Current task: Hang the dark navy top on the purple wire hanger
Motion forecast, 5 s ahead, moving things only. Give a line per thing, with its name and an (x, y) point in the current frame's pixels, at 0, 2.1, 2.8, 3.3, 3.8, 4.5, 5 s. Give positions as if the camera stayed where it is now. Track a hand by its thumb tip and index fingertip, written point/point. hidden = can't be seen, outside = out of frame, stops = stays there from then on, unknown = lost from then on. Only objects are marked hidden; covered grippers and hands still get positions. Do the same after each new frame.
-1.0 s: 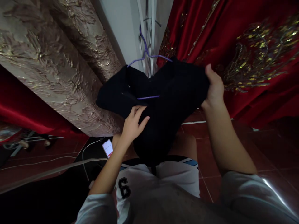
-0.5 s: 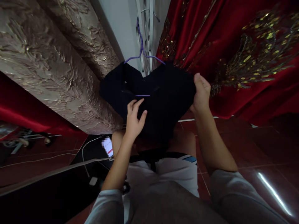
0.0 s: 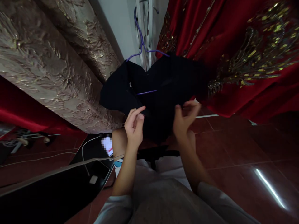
dark navy top: (153, 96) (152, 93) (145, 127) (146, 120) (154, 116) stops
purple wire hanger: (145, 65) (145, 65) (145, 65) (145, 65) (145, 65) (145, 65) (159, 62)
right hand: (175, 105)/(177, 103) (137, 111)/(141, 118) (147, 116)/(148, 119) (158, 87)/(164, 95) (177, 84)/(183, 90) (176, 84)/(183, 90) (174, 85)/(181, 91)

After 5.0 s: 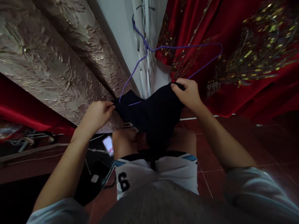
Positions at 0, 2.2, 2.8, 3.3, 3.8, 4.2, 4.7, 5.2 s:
dark navy top: (153, 115) (153, 144) (147, 99) (153, 97) (157, 94) (152, 96) (155, 97) (155, 93)
purple wire hanger: (154, 63) (146, 108) (150, 53) (154, 64) stops
left hand: (114, 108)/(115, 112) (164, 98)/(172, 88) (128, 106)/(127, 103) (128, 123)/(127, 120) (158, 133)/(159, 131) (157, 125)/(157, 127) (153, 72)/(151, 72) unknown
right hand: (172, 85)/(179, 91) (148, 109)/(145, 89) (166, 79)/(181, 43) (161, 112)/(180, 98) (158, 126)/(160, 136) (155, 75)/(155, 84) (154, 80)/(157, 88) (147, 104)/(148, 109)

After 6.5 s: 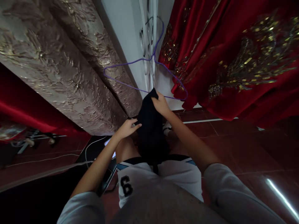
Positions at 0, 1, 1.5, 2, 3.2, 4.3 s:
dark navy top: (150, 124) (153, 115) (164, 107) (163, 105) (147, 116) (158, 97)
purple wire hanger: (150, 72) (163, 71) (159, 69) (157, 70) (132, 93) (151, 71)
left hand: (141, 124)/(138, 127) (131, 82)/(132, 84) (132, 74)/(135, 70) (129, 76)/(130, 72) (117, 92)/(114, 81) (155, 125)/(155, 123)
right hand: (153, 97)/(149, 94) (169, 99)/(168, 101) unknown

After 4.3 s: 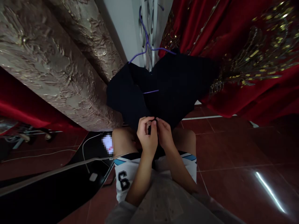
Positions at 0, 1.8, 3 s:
dark navy top: (156, 92) (158, 97) (152, 107)
left hand: (153, 122)/(153, 119) (128, 102)/(128, 101) (110, 100)/(111, 100)
right hand: (156, 119)/(155, 127) (153, 115)/(151, 120) (170, 82)/(179, 89)

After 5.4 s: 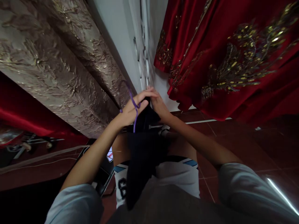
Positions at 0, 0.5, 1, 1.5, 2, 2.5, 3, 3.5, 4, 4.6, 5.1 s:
dark navy top: (143, 149) (143, 99) (152, 104) (152, 100) (153, 98) (150, 100) (151, 104) (152, 96) (157, 117) (153, 121) (149, 121)
purple wire hanger: (136, 115) (157, 66) (152, 72) (148, 76) stops
left hand: (149, 102)/(157, 97) (114, 107)/(122, 105) (129, 120)/(125, 115) (142, 133)/(137, 126) (152, 133)/(155, 132) (152, 129)/(154, 130) (149, 91)/(148, 85) unknown

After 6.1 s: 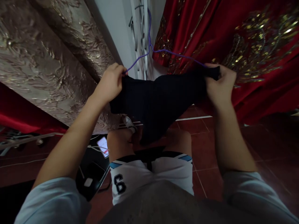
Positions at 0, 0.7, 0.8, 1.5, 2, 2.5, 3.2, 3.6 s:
dark navy top: (158, 101) (154, 99) (154, 98) (125, 136) (138, 105) (154, 104) (148, 95) (148, 95)
purple wire hanger: (154, 63) (149, 64) (148, 64) (114, 102) (118, 74) (144, 67) stops
left hand: (129, 76)/(128, 76) (120, 69)/(113, 70) (119, 63)/(113, 73) (115, 102)/(125, 103) (102, 90)/(104, 81) (138, 115)/(141, 113) (148, 130)/(145, 126) (151, 125)/(152, 127)

